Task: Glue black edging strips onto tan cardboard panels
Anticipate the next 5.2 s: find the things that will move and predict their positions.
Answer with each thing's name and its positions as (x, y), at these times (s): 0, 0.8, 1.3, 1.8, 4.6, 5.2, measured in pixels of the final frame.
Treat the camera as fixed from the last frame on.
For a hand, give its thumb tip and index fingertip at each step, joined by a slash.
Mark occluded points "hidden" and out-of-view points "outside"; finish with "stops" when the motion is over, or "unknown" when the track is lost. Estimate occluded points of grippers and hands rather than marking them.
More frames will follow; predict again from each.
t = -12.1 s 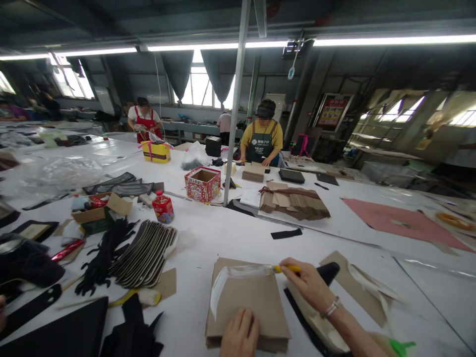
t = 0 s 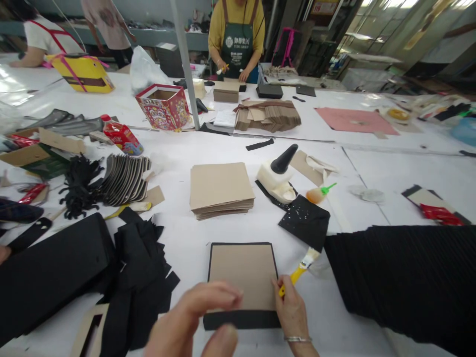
yellow-handled glue brush: (297, 273) (299, 278) (269, 274) (253, 258) (243, 286) (282, 271)
black edging strip: hidden hidden hidden hidden (174, 278) (252, 329)
left hand: (228, 303)/(227, 278) (241, 305)/(247, 277) (235, 302)/(248, 278) (235, 300)/(248, 277) (162, 295)/(167, 300) (243, 345)/(248, 310)
right hand: (274, 283)/(277, 290) (286, 292)/(283, 272) (276, 279)/(272, 271) (260, 258)/(257, 261) (214, 321)/(225, 293) unknown

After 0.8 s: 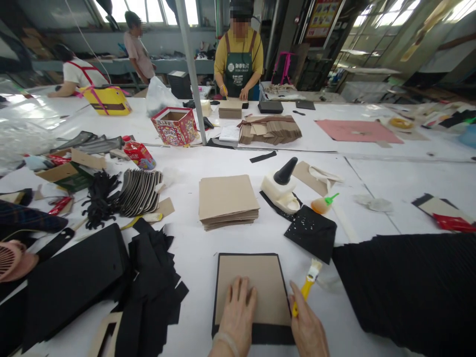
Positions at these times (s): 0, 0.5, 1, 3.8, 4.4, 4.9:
yellow-handled glue brush: (306, 289) (274, 281) (259, 266) (250, 290) (286, 278) (313, 268)
black edging strip: hidden hidden hidden (186, 283) (258, 330) (269, 292)
left hand: (249, 317)/(255, 288) (243, 314)/(255, 289) (242, 312)/(255, 288) (176, 298)/(179, 305) (250, 343)/(254, 313) (258, 296)/(253, 295)
right hand: (293, 302)/(290, 283) (281, 285)/(277, 279) (266, 266)/(263, 269) (223, 322)/(233, 297) unknown

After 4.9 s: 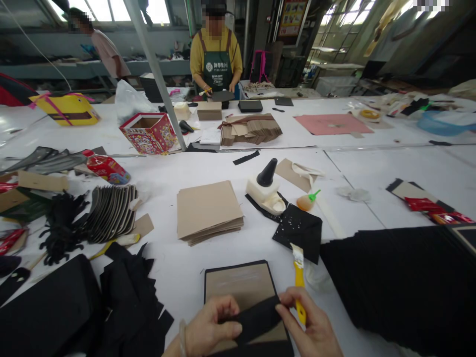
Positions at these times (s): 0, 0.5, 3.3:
yellow-handled glue brush: (299, 283) (284, 259) (313, 305)
black edging strip: (255, 319) (239, 279) hidden
left hand: (242, 327)/(238, 325) (217, 277)/(213, 275) (210, 287)/(205, 283)
right hand: (280, 308)/(282, 308) (266, 272)/(267, 275) (278, 316)/(284, 314)

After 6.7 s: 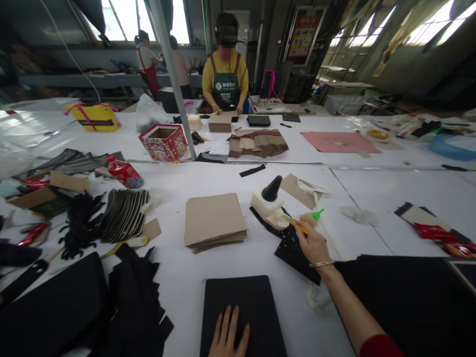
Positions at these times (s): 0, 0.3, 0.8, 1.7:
yellow-handled glue brush: (297, 225) (299, 234) (242, 222) (213, 190)
left hand: (247, 349)/(251, 324) (244, 349)/(249, 326) (238, 286)/(234, 256) (226, 240)/(224, 227)
right hand: (296, 228)/(294, 226) (298, 235)/(296, 233) (252, 213)/(250, 214) (215, 180)/(218, 185)

